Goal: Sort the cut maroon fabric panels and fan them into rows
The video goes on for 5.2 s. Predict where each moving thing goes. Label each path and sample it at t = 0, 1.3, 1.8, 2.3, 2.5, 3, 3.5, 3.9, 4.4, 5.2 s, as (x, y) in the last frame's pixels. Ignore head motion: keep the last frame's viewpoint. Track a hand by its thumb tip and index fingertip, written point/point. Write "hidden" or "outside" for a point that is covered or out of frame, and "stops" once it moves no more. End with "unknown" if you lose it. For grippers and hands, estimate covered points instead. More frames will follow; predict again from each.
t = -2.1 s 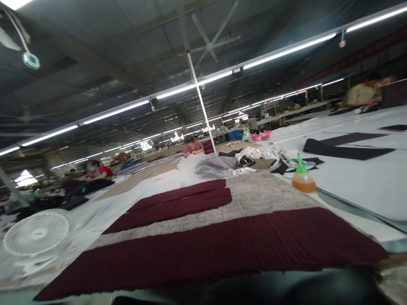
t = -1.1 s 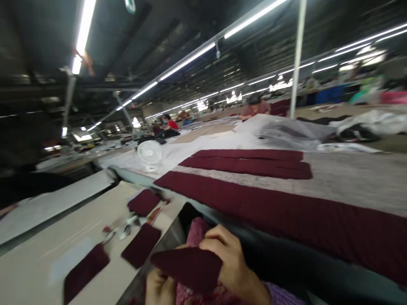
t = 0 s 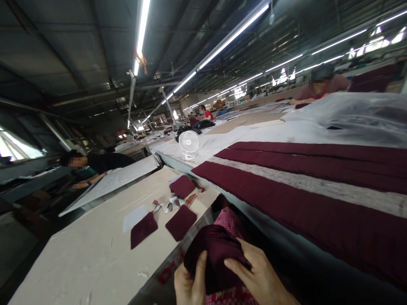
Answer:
stack of maroon fabric panels: (216, 257) (235, 268) (233, 269) (245, 286) (232, 275) (234, 274) (233, 275) (236, 273) (233, 268) (238, 269)
left hand: (205, 249)/(206, 254) (215, 242)/(220, 250) (218, 244)/(218, 239) (229, 261)/(233, 253) (219, 253)/(223, 249) (218, 254)/(217, 250) (214, 255)/(209, 243) (220, 253)/(223, 245) (217, 248)/(221, 243) (238, 274)/(233, 249)
right hand: (226, 257)/(222, 255) (236, 239)/(233, 236) (238, 243)/(234, 236) (246, 235)/(242, 234) (261, 224)/(244, 221) (262, 223)/(253, 224) (251, 233)/(248, 242) (250, 247)/(246, 238) (241, 258)/(245, 257) (247, 266)/(238, 253)

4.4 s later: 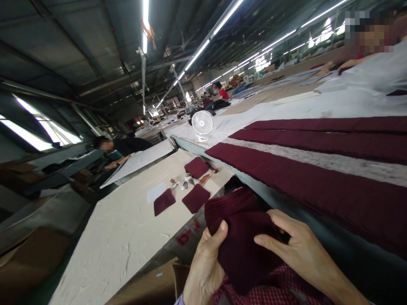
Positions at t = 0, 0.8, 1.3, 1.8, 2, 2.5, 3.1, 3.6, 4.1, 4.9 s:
stack of maroon fabric panels: (245, 239) (250, 240) (252, 233) (249, 239) (248, 240) (247, 236) (248, 239) (251, 244) (233, 233) (237, 236)
left hand: (229, 221)/(233, 217) (250, 243)/(245, 223) (218, 209)/(225, 205) (223, 214)/(233, 212) (209, 212)/(233, 210) (240, 228)/(236, 216) (243, 236)/(245, 227) (249, 241)/(253, 231) (227, 225)/(223, 218) (231, 229)/(227, 219)
right hand: (253, 231)/(257, 231) (259, 239)/(250, 227) (285, 217)/(287, 224) (257, 220)/(248, 220) (259, 217)/(257, 225) (257, 216)/(258, 225) (250, 230)/(248, 218) (252, 235)/(252, 228) (248, 234)/(242, 235) (247, 226)/(238, 220)

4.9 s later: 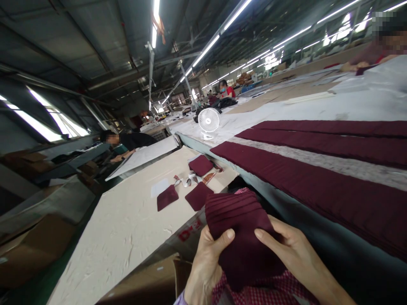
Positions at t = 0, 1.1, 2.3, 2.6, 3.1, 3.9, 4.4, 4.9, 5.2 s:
stack of maroon fabric panels: (243, 237) (243, 243) (235, 235) (236, 236) (240, 247) (233, 233) (241, 237) stops
left hand: (237, 230)/(233, 219) (237, 234)/(235, 223) (231, 223)/(228, 219) (230, 223)/(228, 218) (236, 238)/(237, 235) (224, 220)/(221, 218) (234, 223)/(231, 218) stops
right hand: (253, 228)/(243, 221) (257, 229)/(253, 211) (250, 230)/(242, 231) (248, 231)/(241, 233) (253, 233)/(253, 220) (244, 239)/(254, 258) (252, 225)/(244, 222) (252, 225)/(246, 225) (254, 224)/(251, 215)

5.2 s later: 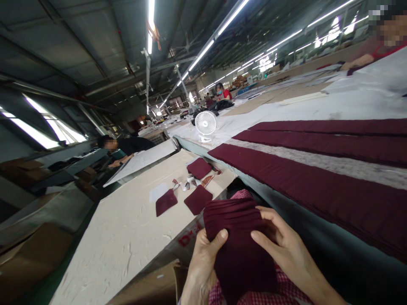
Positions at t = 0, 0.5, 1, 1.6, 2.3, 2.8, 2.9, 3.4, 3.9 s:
stack of maroon fabric panels: (240, 244) (247, 251) (238, 243) (233, 237) (242, 242) (240, 246) (245, 251) (235, 241) (231, 237)
left hand: (232, 229)/(230, 225) (244, 242)/(249, 238) (232, 229)/(233, 230) (224, 222)/(222, 220) (235, 228)/(232, 222) (235, 235)/(238, 230) (240, 242)/(246, 236) (227, 228)/(225, 226) (221, 222)/(218, 221)
right hand: (252, 227)/(250, 218) (253, 236)/(253, 227) (254, 234)/(253, 227) (248, 236)/(239, 224) (250, 230)/(241, 223) (254, 232)/(253, 215) (253, 237)/(251, 222) (249, 240)/(243, 230) (242, 244)/(242, 252)

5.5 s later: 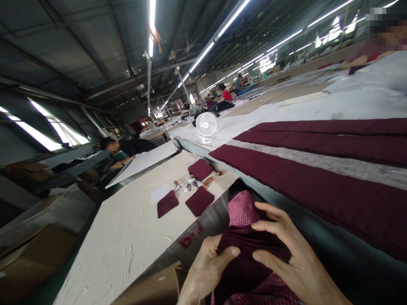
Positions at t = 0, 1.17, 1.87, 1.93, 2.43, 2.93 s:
stack of maroon fabric panels: (247, 258) (239, 244) (240, 242) (240, 242) (240, 242) (244, 242)
left hand: (243, 245)/(251, 243) (227, 224)/(227, 222) (205, 201)/(219, 202) (206, 202)/(220, 202) (204, 204)/(218, 204) (213, 225)/(222, 208)
right hand: (254, 243)/(254, 229) (249, 242)/(234, 228) (249, 234)/(243, 232) (249, 235)/(240, 231) (248, 238)/(239, 229) (252, 233)/(243, 230)

